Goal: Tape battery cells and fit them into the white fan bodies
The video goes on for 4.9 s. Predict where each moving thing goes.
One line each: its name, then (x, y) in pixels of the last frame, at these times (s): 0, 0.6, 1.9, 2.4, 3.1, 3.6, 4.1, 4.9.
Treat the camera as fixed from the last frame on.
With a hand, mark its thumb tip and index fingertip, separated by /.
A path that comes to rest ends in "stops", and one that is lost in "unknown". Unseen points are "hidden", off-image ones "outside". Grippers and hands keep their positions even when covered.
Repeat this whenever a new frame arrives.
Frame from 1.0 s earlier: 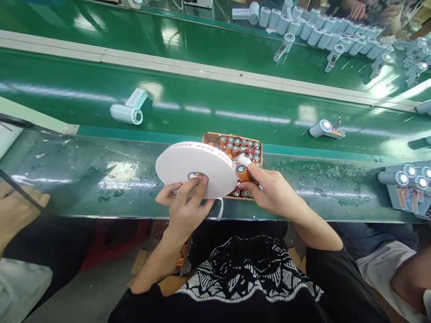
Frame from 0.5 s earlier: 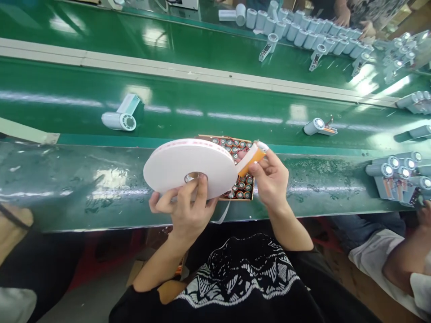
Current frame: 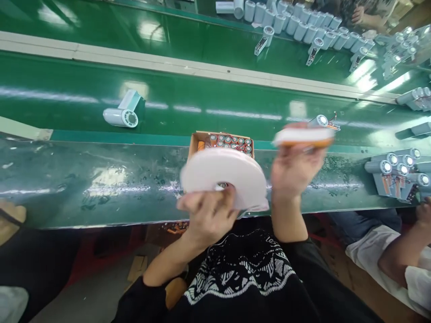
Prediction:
white tape roll: (224, 179) (159, 190) stops
orange battery cell: (304, 141) (244, 189) (278, 223) (311, 203) (277, 108) (258, 119) hidden hidden
white fan body: (123, 111) (123, 111) (155, 105) (196, 112) (245, 121) (248, 120) (250, 119) (259, 123)
left hand: (232, 202)/(230, 188) (222, 210)/(228, 211) (167, 119)/(155, 114) unknown
right hand: (309, 144)/(317, 125) (240, 202)/(239, 179) (263, 229)/(257, 218) (290, 222)/(277, 193) (263, 119)/(267, 106) (249, 128)/(249, 121) (243, 130)/(248, 128) (258, 129)/(259, 129)

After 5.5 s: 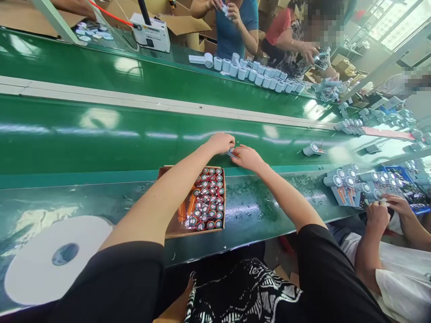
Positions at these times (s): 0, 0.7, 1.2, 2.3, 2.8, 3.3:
white tape roll: (61, 257) (61, 257) (41, 244) (108, 215) (127, 209) (141, 211)
orange battery cell: hidden hidden hidden (176, 191) (175, 194) (199, 191)
left hand: (232, 145)/(232, 147) (168, 193)/(173, 183) (83, 267)/(68, 243) (138, 239)/(114, 218) (144, 236)/(127, 217) (143, 237)/(147, 220)
right hand: (231, 158)/(231, 156) (261, 172)/(262, 182) (234, 200)/(226, 199) (180, 189)/(182, 189) (180, 192)/(175, 193) (202, 207)/(203, 197)

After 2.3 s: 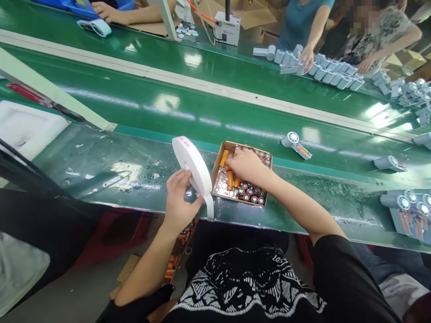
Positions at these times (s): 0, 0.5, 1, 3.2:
white tape roll: (192, 167) (202, 168) (213, 170) (173, 167)
orange battery cell: (229, 166) (228, 168) (266, 164) (298, 155)
left hand: (201, 192)/(193, 171) (205, 192)/(202, 173) (208, 191)/(219, 177) unknown
right hand: (233, 165)/(233, 166) (232, 167)/(227, 168) (264, 178)/(271, 168) (295, 156)/(299, 152)

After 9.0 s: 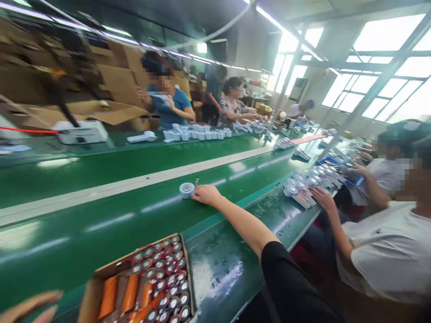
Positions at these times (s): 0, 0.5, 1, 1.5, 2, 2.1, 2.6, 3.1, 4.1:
white fan body: (189, 190) (200, 191) (212, 188) stops
orange battery cell: hidden hidden hidden hidden (126, 291) (108, 298) (122, 286) (129, 251) (148, 261)
right hand: (192, 200)/(196, 197) (205, 199)/(203, 197) outside outside/(172, 322) (126, 290)/(127, 297) (122, 289)/(125, 297) outside/(113, 288) (124, 269)/(111, 248) (141, 291)/(147, 270)

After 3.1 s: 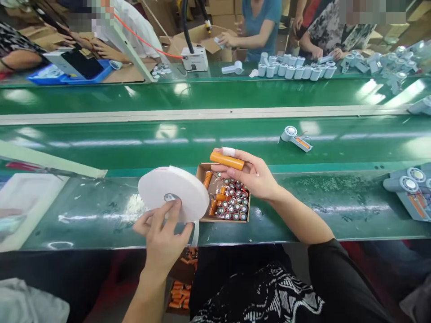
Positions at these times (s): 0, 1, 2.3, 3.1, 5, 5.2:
white tape roll: (173, 195) (192, 187) (206, 209) hidden (167, 193) (167, 193)
orange battery cell: (227, 161) (232, 174) (362, 110) (286, 158) (284, 160) (283, 160)
left hand: (184, 215)/(182, 200) (180, 206)/(202, 192) (206, 225)/(211, 216) unknown
right hand: (225, 172)/(216, 153) (227, 190)/(230, 180) (338, 113)/(350, 95) (279, 163)/(285, 153) stops

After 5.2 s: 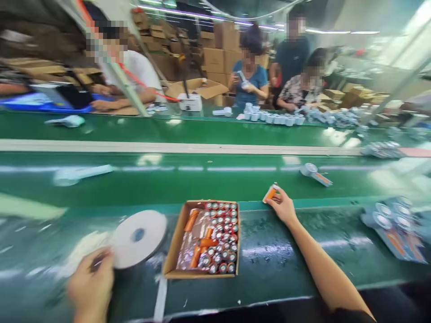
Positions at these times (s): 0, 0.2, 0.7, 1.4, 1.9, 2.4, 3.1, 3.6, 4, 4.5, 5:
orange battery cell: (271, 194) (271, 193) (273, 190) (274, 190) (273, 191) (273, 192) (272, 192) (264, 181) (265, 185) hidden hidden
white fan body: (81, 173) (81, 173) (81, 173) (101, 177) (220, 181) (243, 189) (251, 186) (254, 188) (257, 188) (254, 187) (257, 180)
right hand: (266, 199)/(270, 188) (266, 197)/(272, 187) (266, 197)/(273, 188) (267, 195)/(274, 188) (268, 196)/(274, 185) (268, 198)/(271, 185) (268, 198)/(271, 186) (262, 187)/(261, 174) (265, 190)/(260, 181) (259, 194)/(258, 187) (265, 186)/(263, 182)

